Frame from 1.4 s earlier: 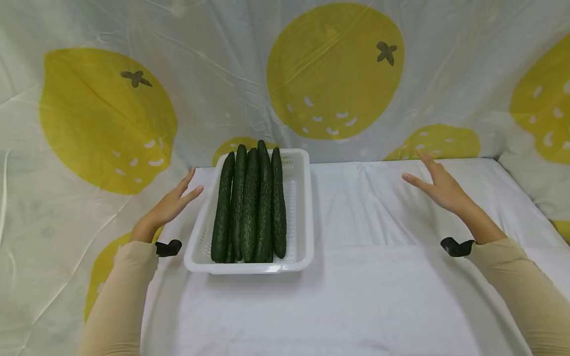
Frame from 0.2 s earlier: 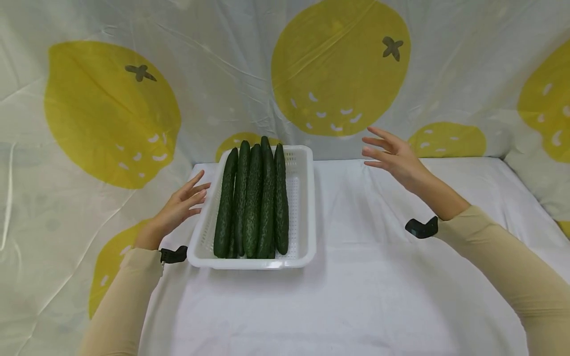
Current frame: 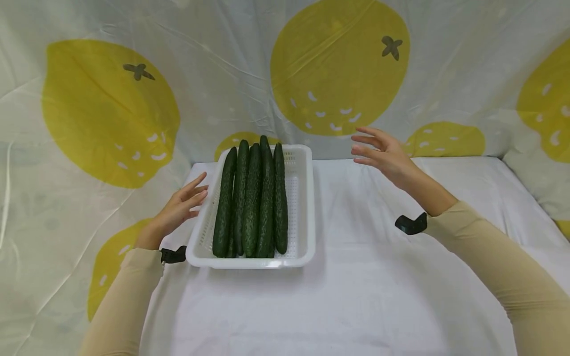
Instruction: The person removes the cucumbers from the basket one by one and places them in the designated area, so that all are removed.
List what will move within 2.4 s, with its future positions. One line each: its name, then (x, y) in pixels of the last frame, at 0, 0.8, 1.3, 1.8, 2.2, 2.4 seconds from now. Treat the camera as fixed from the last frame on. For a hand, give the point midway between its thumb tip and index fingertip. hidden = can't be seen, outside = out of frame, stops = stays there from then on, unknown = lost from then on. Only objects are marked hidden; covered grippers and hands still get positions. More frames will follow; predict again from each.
right hand: (351, 138) (312, 139) (290, 148) (274, 156) (269, 160) (269, 162)

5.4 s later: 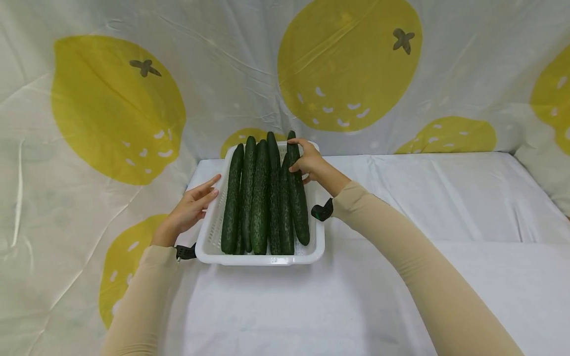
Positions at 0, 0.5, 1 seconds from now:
dark green cucumber: (297, 189) (298, 181) (309, 170)
right hand: (282, 155) (287, 146) (303, 132)

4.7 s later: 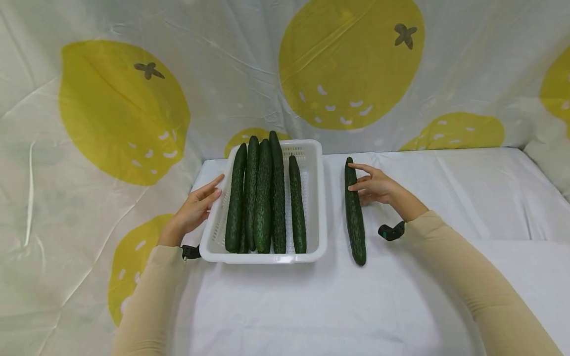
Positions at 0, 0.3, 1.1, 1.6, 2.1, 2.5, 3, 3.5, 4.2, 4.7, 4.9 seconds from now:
right hand: (345, 176) (343, 177) (339, 184) (340, 184) (339, 160) (319, 148) (291, 156) (281, 169) (282, 176) (282, 181) (282, 181)

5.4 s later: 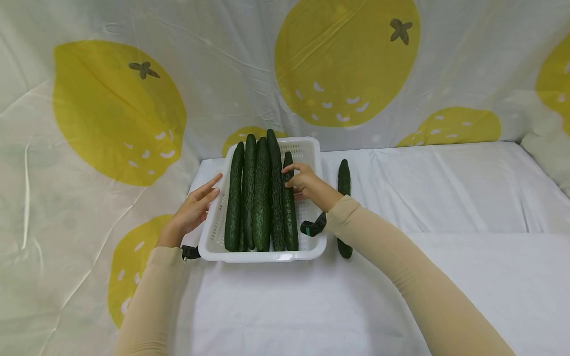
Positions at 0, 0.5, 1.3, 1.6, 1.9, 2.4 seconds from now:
dark green cucumber: (289, 202) (288, 201) (282, 197) (283, 194) (290, 188) (304, 180)
right hand: (277, 178) (276, 176) (273, 168) (274, 163) (279, 157) (295, 146)

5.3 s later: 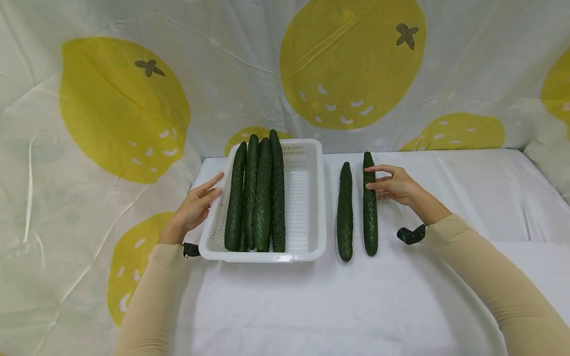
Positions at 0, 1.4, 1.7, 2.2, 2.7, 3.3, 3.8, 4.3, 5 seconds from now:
right hand: (362, 177) (357, 183) (358, 184) (364, 183) (368, 179) (354, 157) (332, 146) (302, 144) (275, 157)

